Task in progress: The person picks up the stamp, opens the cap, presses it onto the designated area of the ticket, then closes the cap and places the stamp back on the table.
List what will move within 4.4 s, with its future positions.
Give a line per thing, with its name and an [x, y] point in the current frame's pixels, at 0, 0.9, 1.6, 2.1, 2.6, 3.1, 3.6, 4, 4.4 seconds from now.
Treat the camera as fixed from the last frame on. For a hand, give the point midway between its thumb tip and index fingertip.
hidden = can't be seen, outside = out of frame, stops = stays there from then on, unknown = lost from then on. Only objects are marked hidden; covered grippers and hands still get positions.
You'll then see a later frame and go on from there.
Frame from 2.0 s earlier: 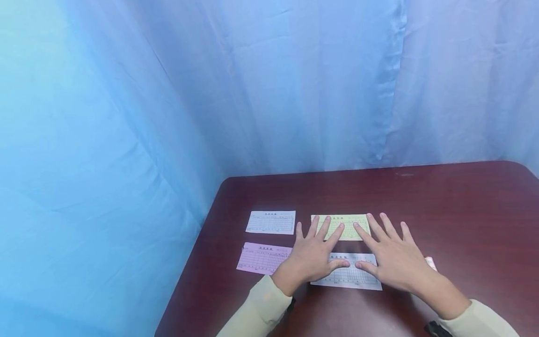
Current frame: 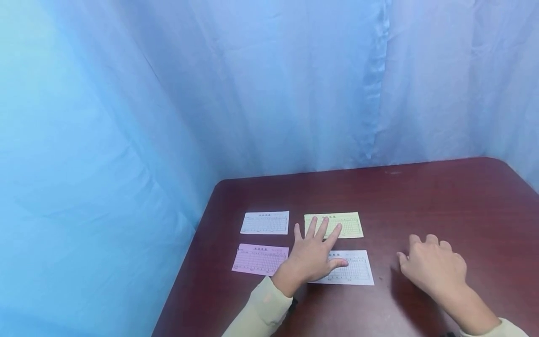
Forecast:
red and grey stamp: hidden [402, 252] [368, 251] [365, 250] [361, 253] [362, 255] [361, 256] [363, 255] [366, 248]
small grey stamp cap: hidden hidden [350, 253] [346, 253] [344, 254] [344, 256] [344, 257] [343, 253] [338, 253]
left hand: [348, 242] [350, 244] [358, 244] [354, 246] [356, 245] [358, 247] [358, 248] [356, 247] [346, 242]
right hand: [410, 252] [406, 252] [368, 244] [364, 244] [361, 245] [362, 246] [362, 249] [363, 248] [367, 242]

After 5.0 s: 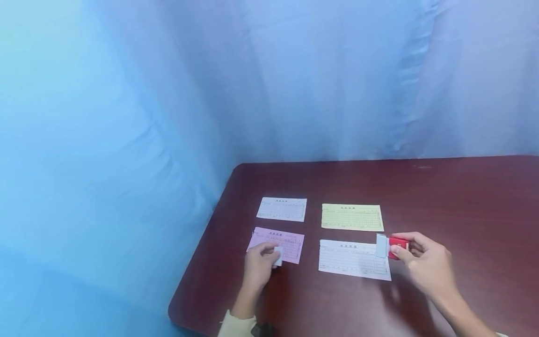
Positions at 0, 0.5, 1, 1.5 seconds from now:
small grey stamp cap: [278, 256] [238, 270] stops
left hand: [284, 247] [243, 261] [258, 250] [330, 243]

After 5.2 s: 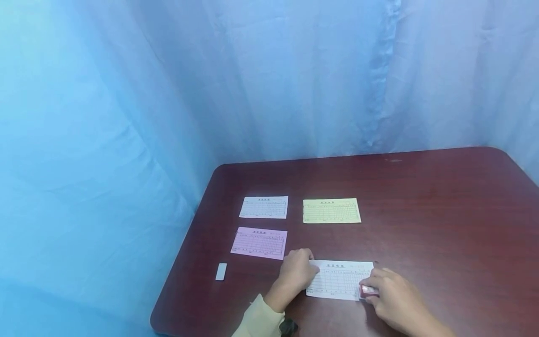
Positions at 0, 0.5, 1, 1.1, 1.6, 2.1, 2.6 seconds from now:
red and grey stamp: [367, 291] [367, 292] [372, 281] [376, 278] [378, 278] [381, 278] [386, 278]
white paper ticket: [342, 280] [341, 280] [339, 271] [338, 268] [333, 254] stops
left hand: [317, 265] [316, 262] [314, 254] [314, 251] [309, 238] [309, 236] [309, 213]
right hand: [368, 290] [368, 290] [369, 279] [371, 276] [375, 275] [377, 275] [382, 277]

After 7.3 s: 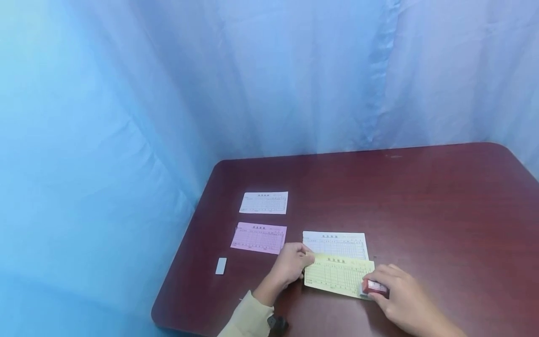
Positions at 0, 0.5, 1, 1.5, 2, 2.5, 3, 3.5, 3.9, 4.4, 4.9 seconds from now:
red and grey stamp: [373, 287] [369, 296] stops
left hand: [317, 257] [315, 266] stops
right hand: [369, 289] [364, 296] [364, 299] stops

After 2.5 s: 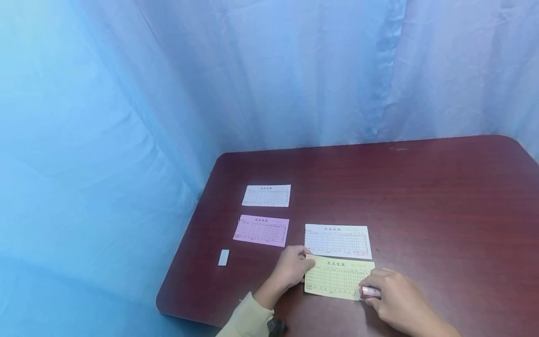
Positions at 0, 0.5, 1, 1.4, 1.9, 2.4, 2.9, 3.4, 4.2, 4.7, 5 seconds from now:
red and grey stamp: [369, 292] [369, 292] [369, 293] [369, 293] [369, 293] [369, 293] [368, 293] [368, 294] [368, 294] [375, 278] [392, 262]
right hand: [367, 293] [367, 293] [366, 294] [368, 294] [366, 295] [366, 296] [366, 295] [366, 295] [366, 295] [369, 281] [389, 260]

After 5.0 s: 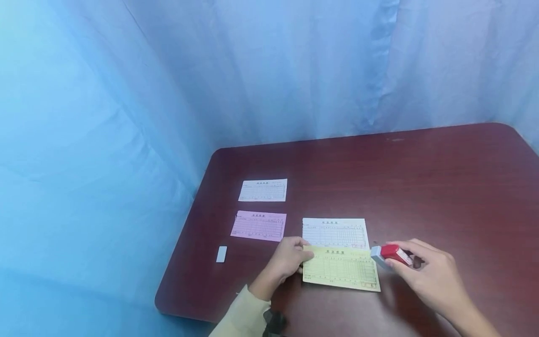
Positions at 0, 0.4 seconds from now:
yellow paper ticket: [340, 268] [337, 240]
left hand: [317, 250] [316, 228]

